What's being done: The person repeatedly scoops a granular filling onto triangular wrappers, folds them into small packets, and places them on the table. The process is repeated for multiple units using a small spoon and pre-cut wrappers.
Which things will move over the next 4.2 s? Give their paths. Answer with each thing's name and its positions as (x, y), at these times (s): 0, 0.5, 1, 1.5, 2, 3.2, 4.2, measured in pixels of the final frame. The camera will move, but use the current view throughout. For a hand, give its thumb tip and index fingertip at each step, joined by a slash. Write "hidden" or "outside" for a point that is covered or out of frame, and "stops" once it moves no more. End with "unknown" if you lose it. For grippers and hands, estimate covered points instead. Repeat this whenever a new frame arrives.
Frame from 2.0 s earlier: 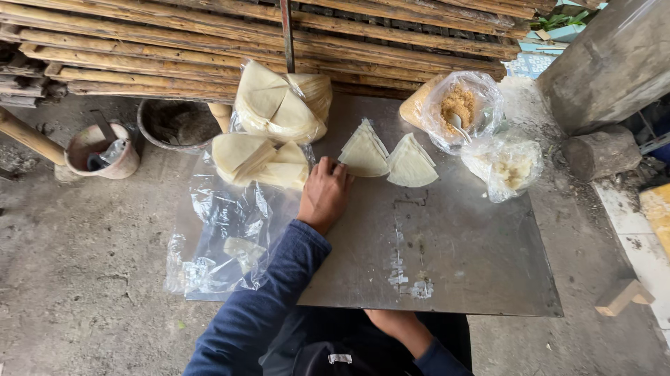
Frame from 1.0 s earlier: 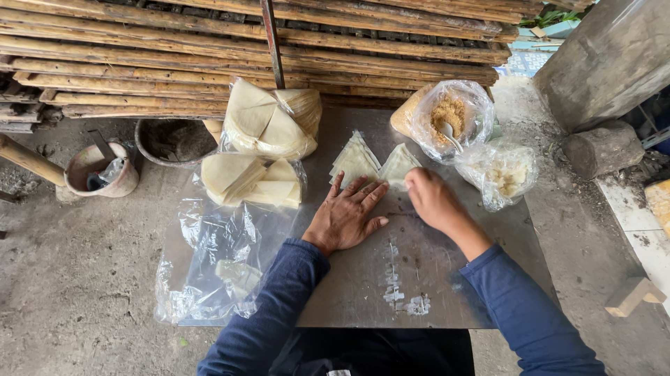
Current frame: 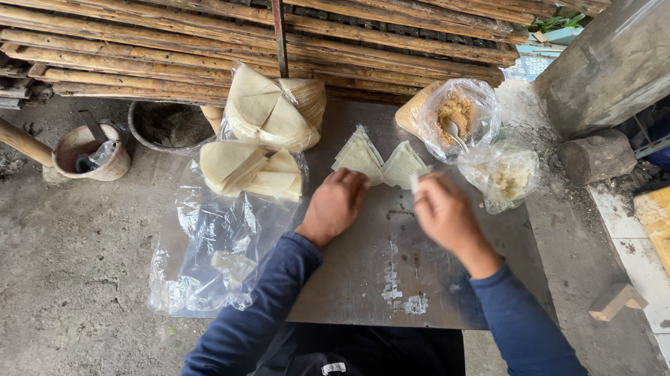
white plastic spoon: (456, 135) (456, 135) (457, 135) (459, 133) (473, 130) (384, 228) (437, 182)
triangular pastry wrapper: (421, 178) (375, 212) (379, 225) (377, 224) (375, 224) (369, 222) (368, 223)
left hand: (367, 185)/(365, 177) (362, 229)/(352, 212) (358, 233)/(357, 217) (355, 227)/(355, 214) (352, 230)/(352, 216) (346, 219)/(346, 215) (347, 214)/(349, 212)
right hand: (421, 191)/(421, 192) (365, 246)/(368, 234) (455, 146)/(464, 135) (470, 141)/(471, 140) (496, 139)/(492, 138) (415, 243)/(407, 231) (463, 200)/(466, 197)

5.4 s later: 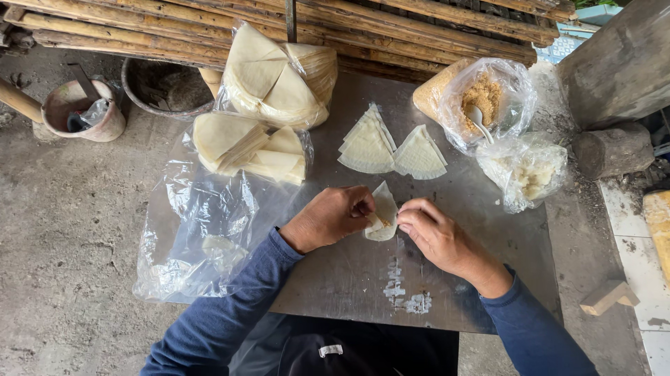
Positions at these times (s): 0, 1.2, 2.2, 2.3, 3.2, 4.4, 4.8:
triangular pastry wrapper: (382, 214) (381, 213) (379, 208) (379, 208) (380, 200) (381, 196) (381, 195)
left hand: (369, 222)/(370, 209) (372, 226)/(377, 220) (376, 237)/(378, 220) (374, 243)/(377, 219) (374, 230)/(370, 214) (373, 208)/(368, 199) (373, 208)/(369, 198)
right hand: (403, 227)/(401, 218) (393, 229)/(391, 222) (390, 227)/(388, 218) (388, 224)/(388, 217) (381, 219)/(384, 213) (384, 215)/(385, 207) (383, 208)/(385, 203)

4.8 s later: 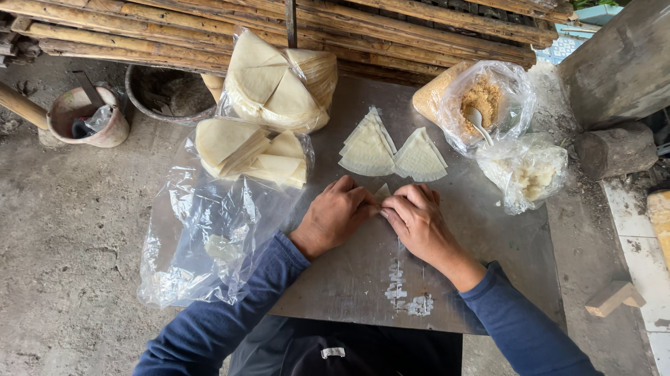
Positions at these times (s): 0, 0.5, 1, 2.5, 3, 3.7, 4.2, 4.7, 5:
triangular pastry wrapper: (381, 198) (381, 198) (379, 197) (391, 205) (340, 328) hidden hidden hidden hidden
triangular pastry wrapper: (420, 158) (420, 158) (420, 158) (420, 158) (420, 158) (420, 158) (421, 151) (424, 158) (383, 206)
left hand: (374, 212)/(370, 202) (372, 200)/(369, 195) (372, 198)/(370, 191) (376, 203)/(373, 187) (362, 177)/(361, 175) (353, 174)/(355, 168) (363, 184)/(363, 179) (366, 190)/(368, 183) (369, 199)/(365, 195)
right hand: (383, 212)/(386, 207) (385, 207)/(386, 203) (386, 203)/(385, 195) (391, 212)/(392, 200) (350, 335)/(349, 329) (401, 252)/(396, 235) (423, 177)/(422, 175) (429, 170)/(432, 176) (384, 234)/(387, 231)

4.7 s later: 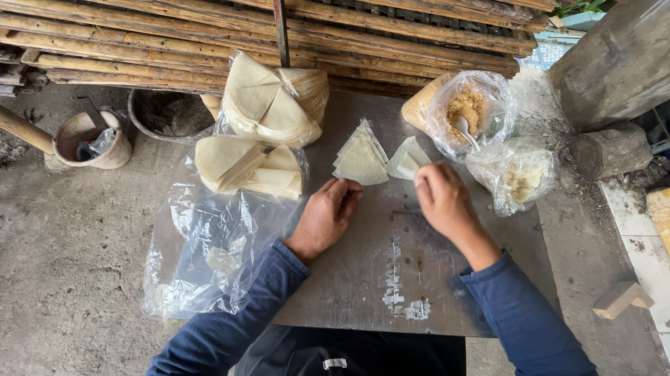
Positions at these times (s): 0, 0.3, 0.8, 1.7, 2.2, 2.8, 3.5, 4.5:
white plastic spoon: (466, 132) (466, 132) (466, 132) (471, 131) (491, 120) (439, 168) (386, 227) (470, 132)
triangular pastry wrapper: (411, 165) (374, 212) (382, 225) (381, 224) (378, 224) stops
left hand: (357, 197)/(358, 191) (361, 205)/(356, 203) (363, 234)/(363, 212) (363, 224)/(360, 210) (357, 224)/(356, 210) (357, 226)/(354, 212) (349, 226)/(349, 212) (355, 220)/(355, 210)
right hand: (417, 176)/(421, 181) (377, 239)/(378, 236) (458, 161)/(469, 146) (488, 137)/(486, 134) (514, 135)/(511, 131) (471, 182)/(467, 177) (417, 238)/(414, 231) (486, 140)/(489, 132)

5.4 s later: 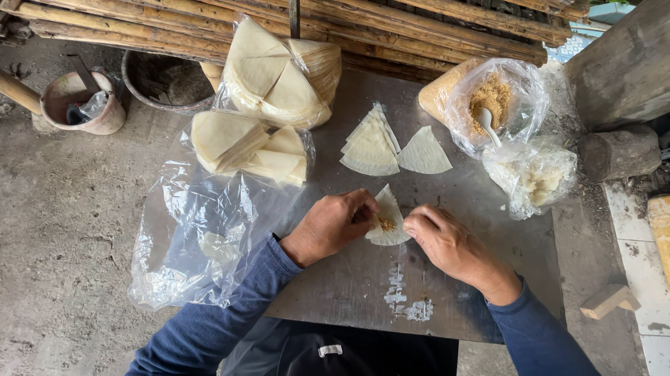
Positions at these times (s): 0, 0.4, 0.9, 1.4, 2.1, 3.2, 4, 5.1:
triangular pastry wrapper: (388, 219) (387, 220) (389, 219) (386, 219) (384, 218) (384, 209) (385, 209) (383, 200)
left hand: (372, 224)/(371, 210) (373, 224)/(372, 211) (375, 224)/(372, 212) (375, 224)/(372, 212) (375, 225)/(373, 213) (375, 246)/(378, 225) (375, 224)/(378, 214) (374, 222)/(371, 214)
right hand: (411, 232)/(409, 227) (408, 243)/(406, 233) (409, 233)/(409, 227) (405, 241)/(404, 235) (395, 232)/(396, 220) (392, 238)/(385, 227) (394, 223)/(392, 216) (386, 221)/(387, 214)

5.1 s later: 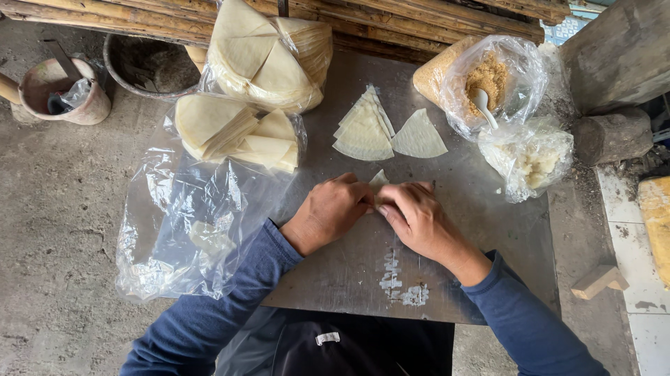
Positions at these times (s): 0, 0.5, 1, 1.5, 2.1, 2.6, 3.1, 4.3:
triangular pastry wrapper: (378, 188) (380, 187) (379, 186) (381, 184) (382, 183) (378, 198) (380, 184) (360, 372)
left hand: (369, 210)/(365, 202) (373, 199)/(367, 193) (373, 200)/(368, 190) (376, 193)/(370, 183) (374, 189)/(370, 178) (371, 205)/(365, 197) (368, 196)/(376, 173) (357, 164)/(357, 156)
right hand: (380, 209)/(382, 202) (380, 207)/(382, 199) (380, 201)/(383, 195) (383, 197)/(385, 191) (386, 192)/(386, 187) (381, 210)/(385, 202) (370, 211)/(378, 178) outside/(359, 363)

